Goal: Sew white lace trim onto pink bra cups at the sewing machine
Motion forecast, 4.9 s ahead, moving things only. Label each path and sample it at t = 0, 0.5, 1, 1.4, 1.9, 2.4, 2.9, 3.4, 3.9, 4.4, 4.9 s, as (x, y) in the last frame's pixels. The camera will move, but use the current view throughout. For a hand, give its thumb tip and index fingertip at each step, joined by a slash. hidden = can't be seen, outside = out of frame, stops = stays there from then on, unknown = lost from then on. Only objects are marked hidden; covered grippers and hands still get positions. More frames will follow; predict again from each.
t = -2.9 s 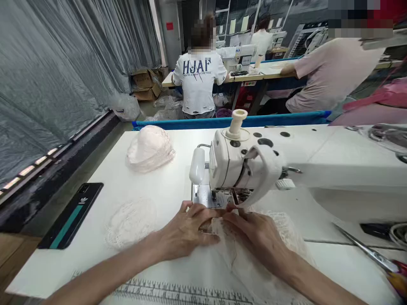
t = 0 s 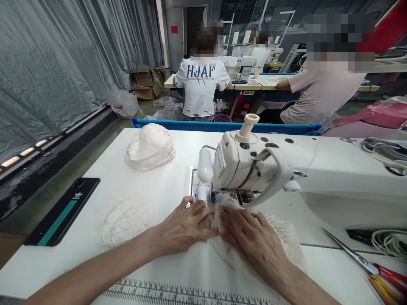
white lace and mesh bra cup piece: (230, 233) (232, 216) (225, 211) (225, 206) (226, 206) (228, 209) (229, 208) (229, 209) (232, 203) (231, 217) (248, 285)
left hand: (206, 231)/(220, 231) (208, 212)/(216, 202) (207, 210)/(215, 202) (207, 206)/(213, 207) (207, 207)/(212, 209) (205, 207)/(211, 211) (206, 208)/(211, 211) (205, 206)/(210, 209) (200, 199)/(211, 194) (210, 225)/(216, 212) outside

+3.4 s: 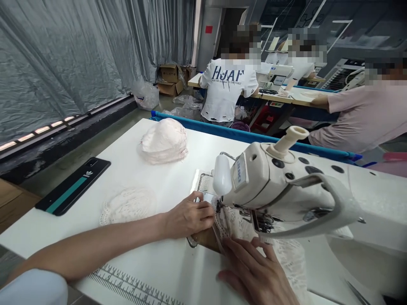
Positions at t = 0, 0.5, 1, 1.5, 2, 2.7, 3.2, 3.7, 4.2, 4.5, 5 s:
white lace and mesh bra cup piece: (235, 226) (240, 221) (237, 237) outside outside outside outside outside outside outside outside
left hand: (209, 216)/(213, 220) (204, 207)/(217, 205) (211, 238)/(221, 226) outside outside outside outside outside outside outside outside
right hand: (224, 266)/(221, 251) (223, 251)/(222, 232) (235, 258)/(228, 262) outside/(274, 284) outside/(253, 286) unknown

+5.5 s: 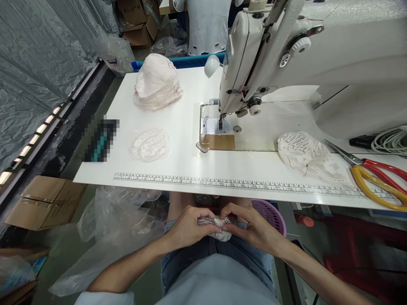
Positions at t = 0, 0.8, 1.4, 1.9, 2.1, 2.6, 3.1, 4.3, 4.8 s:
white lace and mesh bra cup piece: (219, 228) (218, 227) (218, 228) (218, 228) (218, 226) (217, 230) (221, 228) (204, 149) (201, 135)
left hand: (221, 228)/(221, 226) (217, 226)/(217, 224) (217, 228)/(217, 226) (219, 227)/(219, 228) (216, 226)/(216, 227) (216, 226)/(208, 225) (220, 227)/(216, 226) (223, 134)/(219, 135) (219, 127)/(218, 134)
right hand: (223, 223)/(222, 222) (224, 224)/(227, 228) (224, 220)/(231, 226) (222, 223)/(226, 227) (220, 232)/(219, 225) (225, 238)/(228, 244) (226, 243)/(227, 234) (235, 135)/(220, 136) (228, 142)/(220, 139)

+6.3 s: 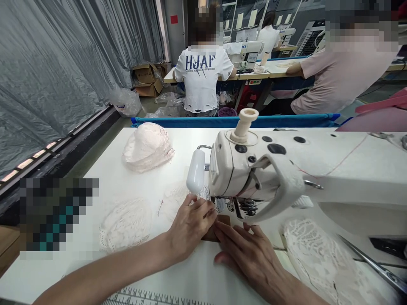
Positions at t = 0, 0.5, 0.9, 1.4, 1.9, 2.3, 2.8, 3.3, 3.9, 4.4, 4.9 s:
white lace and mesh bra cup piece: (180, 203) (179, 198) (180, 202) (181, 205) (177, 204) (178, 200) (178, 200) (190, 206) outside outside outside
white lace and mesh bra cup piece: (318, 257) (318, 257) (318, 257) (318, 257) (318, 257) (318, 257) (318, 257) (318, 257) (318, 257) (318, 257) (288, 250)
left hand: (215, 216)/(214, 221) (213, 215)/(215, 221) (219, 223)/(222, 221) (213, 218)/(223, 221) (213, 216)/(218, 217) (214, 215)/(215, 219) (212, 212)/(213, 215) (210, 184)/(207, 177) unknown
right hand: (217, 254)/(215, 235) (218, 253)/(214, 232) (214, 251)/(213, 231) (303, 304)/(289, 294) (221, 238)/(213, 225) (223, 243)/(215, 226) (219, 248)/(213, 224) (221, 241)/(214, 226) unknown

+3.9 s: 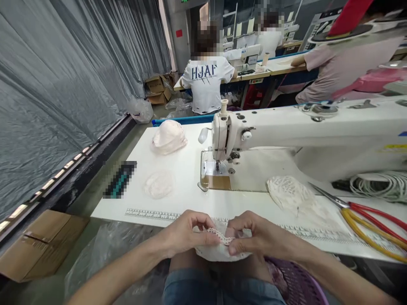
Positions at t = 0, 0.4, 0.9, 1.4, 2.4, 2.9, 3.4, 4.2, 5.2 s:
white lace and mesh bra cup piece: (219, 246) (222, 254) (225, 262) (220, 255) (208, 273) (197, 280) (191, 280) (200, 287) (213, 303)
white lace and mesh bra cup piece: (294, 197) (294, 197) (276, 196) outside (218, 283) (201, 288) (195, 286) (204, 295) outside
right hand: (229, 254)/(232, 254) outside (272, 202)/(264, 203) (246, 304)/outside (211, 263)/(214, 260) (209, 276)/(206, 266) (201, 291)/(202, 282) (213, 293)/(216, 296) (212, 298)/outside

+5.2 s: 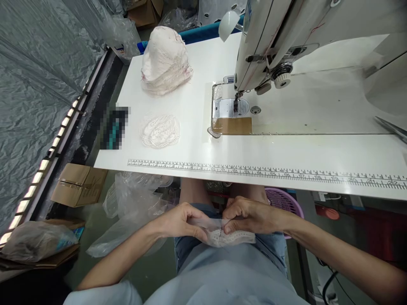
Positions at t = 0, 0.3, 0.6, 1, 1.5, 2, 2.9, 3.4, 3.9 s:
white lace and mesh bra cup piece: (223, 234) (221, 232) (217, 224) (222, 224) (218, 222) (195, 215) (214, 213) (210, 222) (208, 223)
white lace and mesh bra cup piece: (225, 236) (223, 234) (219, 225) (224, 226) (220, 224) (195, 218) (215, 215) (211, 223) (209, 224)
left hand: (212, 242)/(218, 229) (212, 236)/(215, 230) (205, 231)/(206, 225) (204, 233)/(206, 228) (206, 228)/(206, 226) (197, 199)/(196, 202) (207, 217)/(205, 223) (207, 220)/(209, 224) (202, 226)/(207, 221)
right hand: (224, 233)/(225, 239) (244, 247)/(237, 239) (246, 237)/(234, 222) (244, 221)/(235, 227) (240, 206)/(234, 218) (204, 229)/(202, 198) (222, 202)/(219, 215) (219, 217)/(220, 222) (218, 220)/(219, 223)

